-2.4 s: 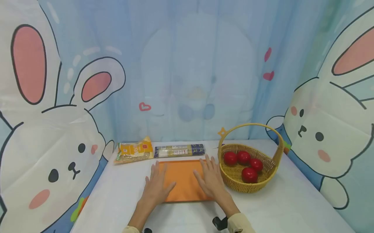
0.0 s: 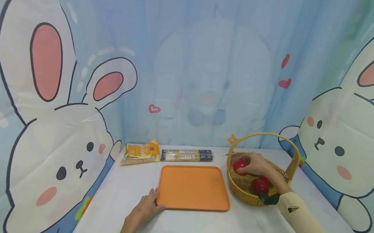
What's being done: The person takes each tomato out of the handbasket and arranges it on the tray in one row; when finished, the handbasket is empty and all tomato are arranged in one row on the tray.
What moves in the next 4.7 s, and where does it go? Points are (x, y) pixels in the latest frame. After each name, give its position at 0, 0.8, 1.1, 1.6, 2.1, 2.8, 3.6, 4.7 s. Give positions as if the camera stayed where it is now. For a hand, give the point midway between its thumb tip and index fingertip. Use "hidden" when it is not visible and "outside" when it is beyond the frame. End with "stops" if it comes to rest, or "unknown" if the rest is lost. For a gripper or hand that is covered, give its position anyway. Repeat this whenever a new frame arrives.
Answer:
red tomato: (241, 166) (208, 185) (190, 181) (179, 179) (174, 176) stops
right hand: (247, 164) (214, 183) (198, 177) (187, 174) (183, 174) (184, 169) (233, 171) (258, 167)

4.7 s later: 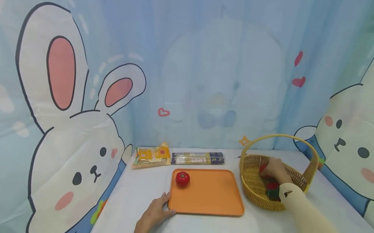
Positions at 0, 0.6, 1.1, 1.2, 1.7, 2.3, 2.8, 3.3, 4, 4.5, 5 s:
red tomato: (265, 169) (257, 167) (259, 164) (259, 165) (242, 174) (218, 176) (206, 179) (201, 180) stops
right hand: (272, 170) (265, 165) (265, 161) (264, 162) (248, 171) (224, 174) (214, 178) (207, 179) (206, 177) (206, 177) (217, 172)

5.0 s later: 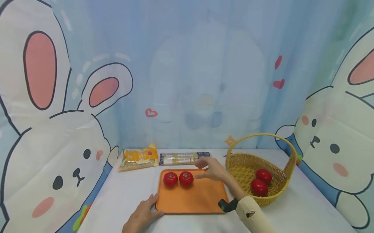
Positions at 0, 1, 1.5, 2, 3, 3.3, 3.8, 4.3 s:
red tomato: (264, 176) (264, 176) (264, 173) (256, 171) (236, 172) (231, 176) (216, 179) (205, 180)
right hand: (205, 171) (260, 160) (266, 170) (261, 168) (242, 169) (237, 172) (223, 176) (213, 177)

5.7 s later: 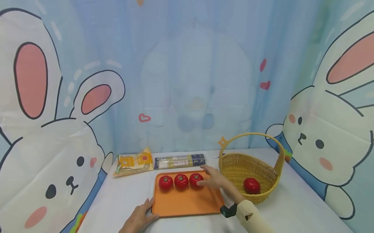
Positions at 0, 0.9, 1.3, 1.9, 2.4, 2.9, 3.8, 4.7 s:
red tomato: (252, 186) (252, 186) (251, 185) (248, 182) (240, 179) (233, 182) (213, 178) (209, 176)
right hand: (209, 174) (248, 175) (255, 181) (252, 179) (245, 176) (238, 180) (219, 175) (217, 171)

